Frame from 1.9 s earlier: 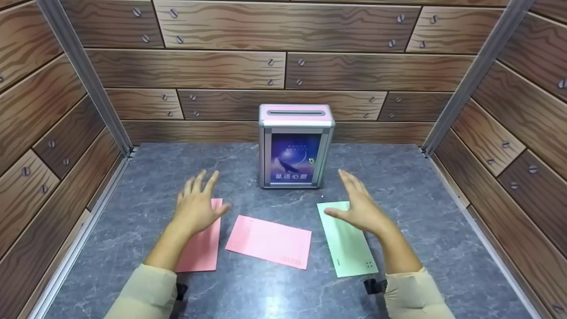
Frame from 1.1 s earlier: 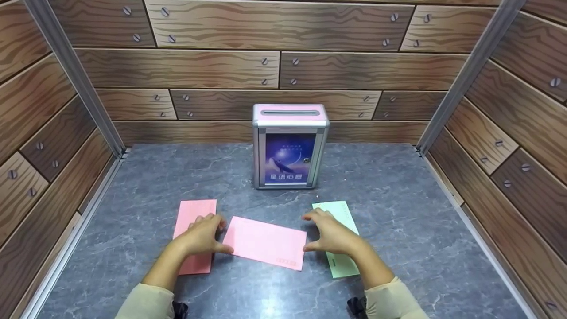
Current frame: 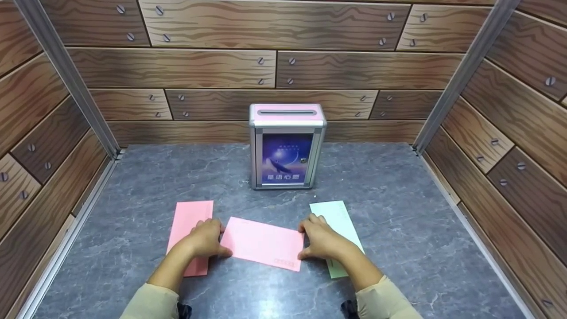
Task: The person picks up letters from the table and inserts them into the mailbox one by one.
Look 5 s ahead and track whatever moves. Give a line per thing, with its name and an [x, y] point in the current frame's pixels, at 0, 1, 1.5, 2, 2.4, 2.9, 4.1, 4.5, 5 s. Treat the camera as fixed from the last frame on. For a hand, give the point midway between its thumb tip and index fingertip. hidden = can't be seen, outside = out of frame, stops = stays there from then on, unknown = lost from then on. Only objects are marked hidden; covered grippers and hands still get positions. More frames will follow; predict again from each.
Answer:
pink envelope: [262, 244] [262, 244] [262, 243] [264, 242] [266, 230] [267, 223] [279, 226] [289, 228] [291, 229]
left hand: [238, 246] [239, 246] [238, 246] [241, 242] [242, 222] [242, 207] [268, 191] [278, 192] [283, 193]
right hand: [306, 248] [306, 247] [303, 245] [303, 243] [307, 235] [307, 241] [307, 201] [312, 193] [313, 196]

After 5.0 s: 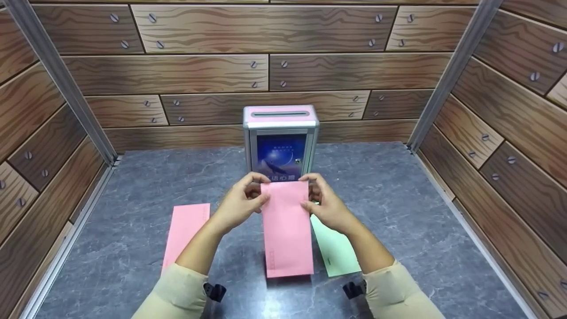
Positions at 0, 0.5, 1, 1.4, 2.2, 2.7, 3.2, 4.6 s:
pink envelope: [287, 229] [287, 219] [287, 203] [288, 194] [287, 181] [291, 171] [290, 164] [292, 125]
left hand: [279, 193] [279, 189] [280, 178] [280, 171] [278, 163] [282, 154] [281, 146] [278, 112]
right hand: [308, 195] [310, 187] [312, 176] [312, 171] [313, 159] [317, 150] [317, 142] [323, 109]

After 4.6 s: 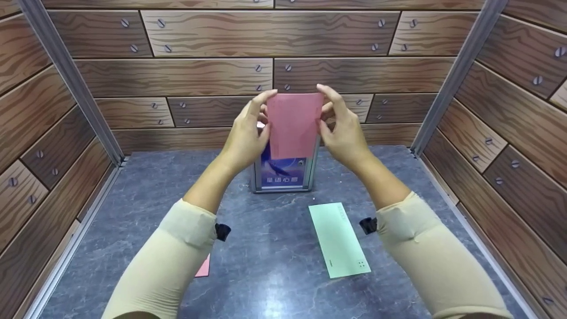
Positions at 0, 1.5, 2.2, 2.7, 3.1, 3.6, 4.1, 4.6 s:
pink envelope: [294, 127] [290, 100] [289, 99] [288, 101] [284, 108] [283, 111] stops
left hand: [281, 114] [277, 98] [275, 96] [277, 97] [273, 102] [273, 110] [274, 112] [273, 115]
right hand: [325, 111] [323, 94] [320, 90] [316, 92] [312, 101] [311, 109] [309, 112] [309, 115]

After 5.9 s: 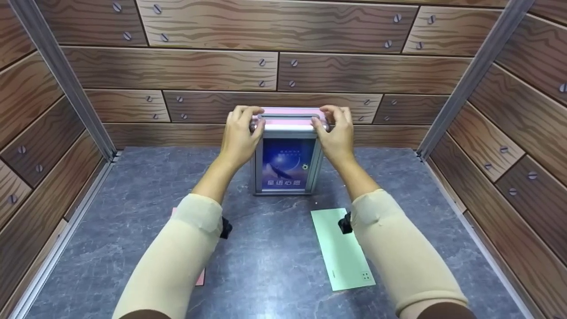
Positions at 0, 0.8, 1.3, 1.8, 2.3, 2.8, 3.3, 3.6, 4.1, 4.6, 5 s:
pink envelope: [201, 278] [201, 278] [201, 278] [201, 278] [201, 278] [201, 278] [174, 269] [172, 269] [176, 274] [171, 284] [171, 288]
left hand: [272, 122] [242, 166] [214, 193] [196, 211] [193, 214] [194, 218] [194, 222] [193, 221] [189, 220] [186, 216] [184, 215]
right hand: [323, 120] [333, 156] [300, 182] [256, 217] [219, 256] [223, 262] [221, 266] [220, 267] [220, 266] [222, 265] [220, 259]

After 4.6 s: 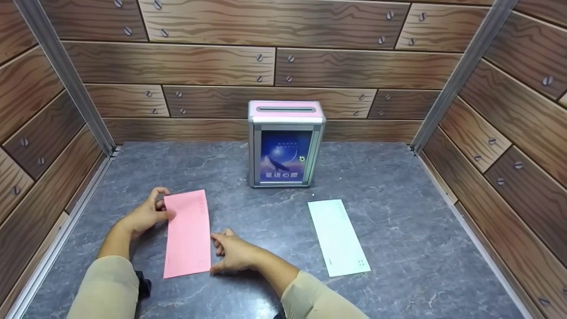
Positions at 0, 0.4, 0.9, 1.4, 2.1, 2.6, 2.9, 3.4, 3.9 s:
pink envelope: [188, 233] [188, 232] [186, 229] [195, 221] [206, 211] [224, 199] [238, 196] [253, 195] [269, 199]
left hand: [186, 207] [184, 206] [185, 199] [191, 193] [207, 178] [217, 167] [228, 164] [244, 169] [258, 172]
right hand: [222, 254] [220, 249] [217, 246] [223, 250] [226, 245] [250, 235] [262, 232] [275, 213] [290, 192]

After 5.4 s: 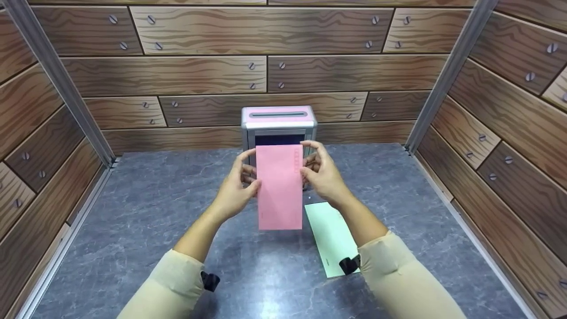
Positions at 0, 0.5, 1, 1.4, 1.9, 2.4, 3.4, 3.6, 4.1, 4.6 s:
pink envelope: [280, 187] [280, 184] [282, 176] [281, 167] [283, 155] [285, 140] [285, 109] [286, 101] [287, 88] [285, 87]
left hand: [267, 170] [267, 162] [269, 156] [271, 146] [271, 139] [273, 126] [270, 97] [270, 92] [272, 81] [269, 79]
right hand: [309, 161] [310, 158] [311, 152] [313, 145] [315, 135] [317, 121] [321, 93] [323, 88] [326, 78] [321, 77]

